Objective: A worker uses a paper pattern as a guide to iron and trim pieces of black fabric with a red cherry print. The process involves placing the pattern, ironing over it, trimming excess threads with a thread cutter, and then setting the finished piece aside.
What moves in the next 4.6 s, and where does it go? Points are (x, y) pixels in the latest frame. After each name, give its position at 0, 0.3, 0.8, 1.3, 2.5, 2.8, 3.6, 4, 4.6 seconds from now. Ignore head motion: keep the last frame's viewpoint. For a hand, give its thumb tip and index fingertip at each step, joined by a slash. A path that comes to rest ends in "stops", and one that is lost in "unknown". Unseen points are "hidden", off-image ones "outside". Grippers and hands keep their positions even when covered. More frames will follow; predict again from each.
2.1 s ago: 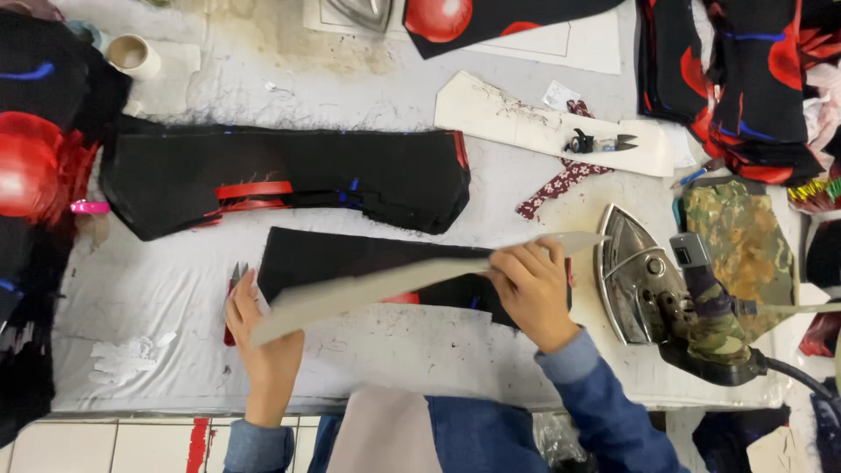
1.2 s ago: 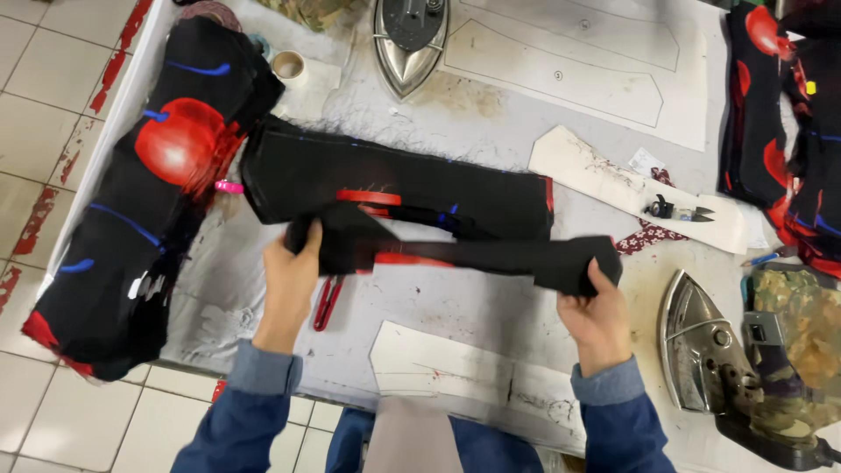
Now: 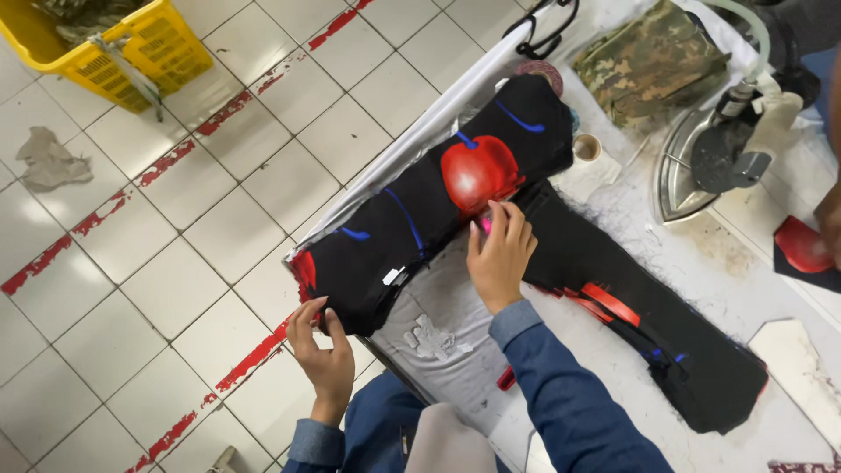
black cherry-print fabric piece: (440, 197) (439, 197) (498, 194) (576, 431) (533, 413) (539, 408) (519, 405) (513, 401) (510, 398)
small white sticker: (390, 276) (390, 276) (465, 224) outside (530, 446) (533, 449) (558, 472) hidden hidden
left hand: (327, 313)/(326, 301) (337, 309)/(312, 291) (360, 307)/(335, 287) outside/(540, 447) (530, 469)/(518, 424) (536, 464)/(522, 444) (538, 465)/(539, 470) (534, 469)/outside (535, 472)/outside
right hand: (473, 226)/(490, 203) (382, 259)/(397, 255) (485, 227)/(480, 239) outside (536, 468)/outside (541, 466)/(535, 469) outside outside/(555, 466) outside

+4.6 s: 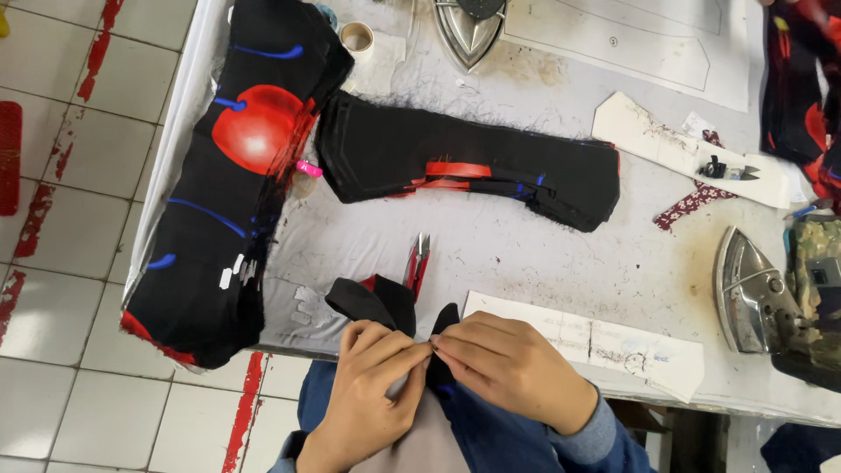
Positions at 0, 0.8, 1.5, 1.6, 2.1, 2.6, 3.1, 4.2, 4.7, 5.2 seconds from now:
black cherry-print fabric piece: (384, 305) (397, 324) (396, 325) (395, 326) (360, 358) outside (464, 380) (555, 264) (548, 268) (558, 268)
small white sticker: hidden hidden (433, 338) (431, 341) (428, 340) (306, 295) hidden hidden hidden hidden
left hand: (425, 353)/(434, 357) (442, 363)/(439, 357) (432, 358)/(441, 349) (438, 362)/(441, 370) (364, 412)/(347, 421) outside (448, 393)/(434, 383) (456, 244)/(435, 238) (454, 240)/(457, 236) (449, 238)/(448, 234)
right hand: (442, 355)/(435, 345) (447, 340)/(436, 339) (440, 332)/(437, 340) (439, 337)/(428, 336) (424, 338)/(430, 348) (329, 316)/(332, 318) (502, 390)/(514, 377) (709, 297)/(694, 300) (687, 289)/(690, 298) (694, 293)/(714, 288)

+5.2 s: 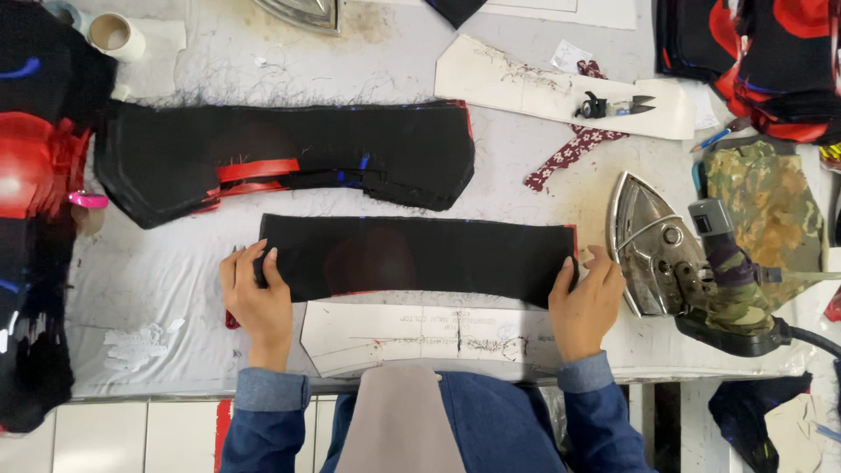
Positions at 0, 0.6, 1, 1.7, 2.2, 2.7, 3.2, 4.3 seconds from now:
white paper collar pattern: (442, 334) (444, 337) (450, 338) (418, 257) stops
black cherry-print fabric piece: (418, 255) (422, 222) stops
left hand: (269, 248)/(264, 244) (240, 302)/(223, 287) (328, 338)/(300, 331) (289, 247)/(275, 265) (288, 247)/(276, 263) (293, 249)/(275, 263) (285, 253)/(269, 248) (280, 253)/(244, 243)
right hand: (572, 259)/(590, 251) (566, 330)/(605, 323) (582, 359)/(583, 348) (545, 253)/(566, 253) (543, 250)/(562, 250) (541, 256)/(570, 256) (544, 289)/(549, 274) (540, 288)/(545, 275)

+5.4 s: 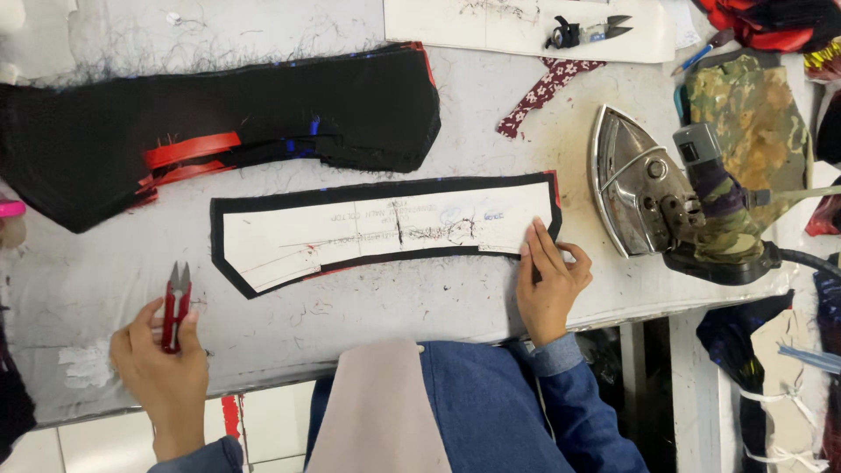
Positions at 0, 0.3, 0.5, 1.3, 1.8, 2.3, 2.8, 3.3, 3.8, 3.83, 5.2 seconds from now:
red thread snips: (175, 309) (312, 284) (477, 307) (469, 282) (468, 283) (473, 307) (356, 317) (339, 299) (340, 301) (340, 301) (214, 291)
left hand: (193, 314)/(160, 303) (300, 288)/(321, 299) (471, 315)/(449, 336) (473, 268)/(482, 238) (473, 266)/(483, 239) (459, 288)/(466, 276) (297, 293)/(300, 269) (310, 293)/(312, 259) (308, 292)/(311, 261) (309, 292)/(312, 261) (368, 266)/(378, 252)
right hand: (528, 246)/(527, 227) (500, 283)/(479, 268) (478, 285)/(444, 278) (485, 262)/(465, 289) (482, 259)/(467, 283) (488, 294)/(467, 311) (357, 302)/(345, 340) (334, 282)/(323, 314) (333, 283)/(324, 317) (334, 282)/(324, 316) (477, 260)/(476, 248)

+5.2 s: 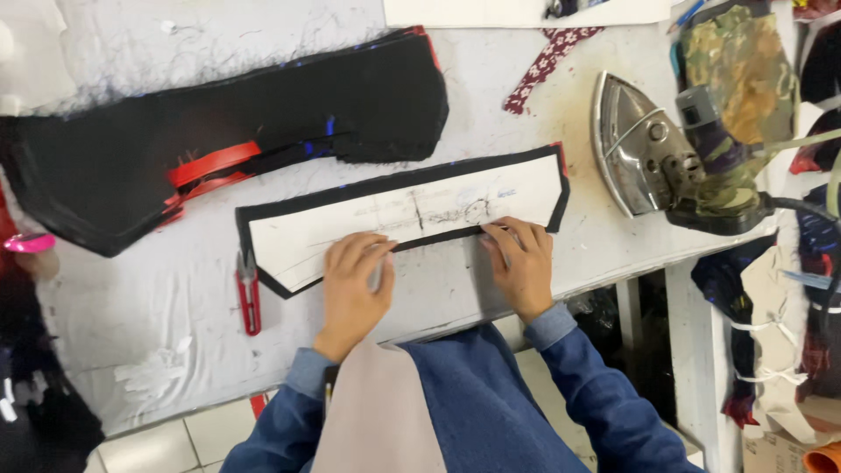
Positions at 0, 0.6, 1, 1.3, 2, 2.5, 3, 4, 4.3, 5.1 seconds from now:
steam iron with camouflage-wrapped handle: (668, 155) (668, 155) (634, 182) (549, 254) (524, 228) (508, 265) (452, 242) (405, 245) (386, 231) (656, 155)
left hand: (387, 259)/(395, 244) (468, 224)/(444, 213) (464, 221)/(443, 215) (458, 219)/(442, 214) (390, 247)/(360, 214) (385, 242)/(358, 218) (353, 269)/(327, 257) (286, 244)/(290, 235) (244, 266)/(250, 249) (279, 280)/(288, 255)
right hand: (487, 239)/(485, 228) (617, 130)/(659, 99) (646, 172)/(645, 149) (531, 296)/(519, 259) (504, 254)/(513, 224) (481, 299)/(498, 265) (423, 282)/(440, 243) (360, 296)/(375, 256) (331, 273)/(351, 232) (639, 130)/(642, 119)

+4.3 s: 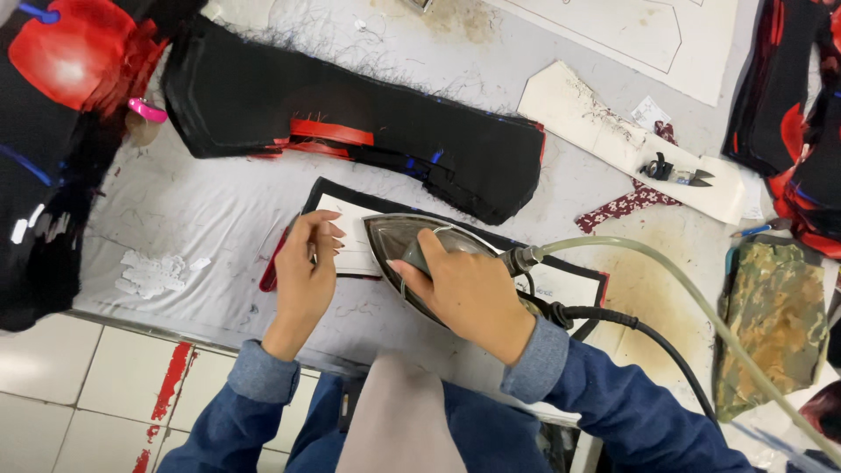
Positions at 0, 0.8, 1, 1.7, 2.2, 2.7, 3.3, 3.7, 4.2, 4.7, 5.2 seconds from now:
white paper collar pattern: (352, 231) (352, 231) (463, 258) (468, 345) (463, 319) stops
black cherry-print fabric piece: (453, 225) (453, 225) (453, 225) (458, 254) (443, 230) (375, 117) (362, 114) stops
black cherry-print fabric piece: (46, 125) (46, 125) (46, 125) (46, 125) (46, 125) (46, 125) (48, 108) (84, 106) (17, 144) (71, 278) (82, 279)
steam iron with camouflage-wrapped handle: (447, 267) (699, 332) stops
left hand: (322, 227)/(335, 216) (336, 256)/(358, 240) (328, 277)/(332, 247) (351, 237)/(305, 205) (291, 171)/(299, 146) (202, 79)/(173, 52) outside outside/(5, 248) outside (84, 356)/(118, 338) (140, 354)/(156, 360)
right hand: (398, 272)/(428, 248) (711, 297)/(718, 289) (486, 273)/(503, 250) (514, 364)/(507, 323) (591, 255)/(594, 247) (529, 170)/(565, 158) (141, 114)/(152, 96) (109, 119)/(104, 71) (61, 287)/outside (76, 341)/(70, 336) (134, 333)/(123, 326)

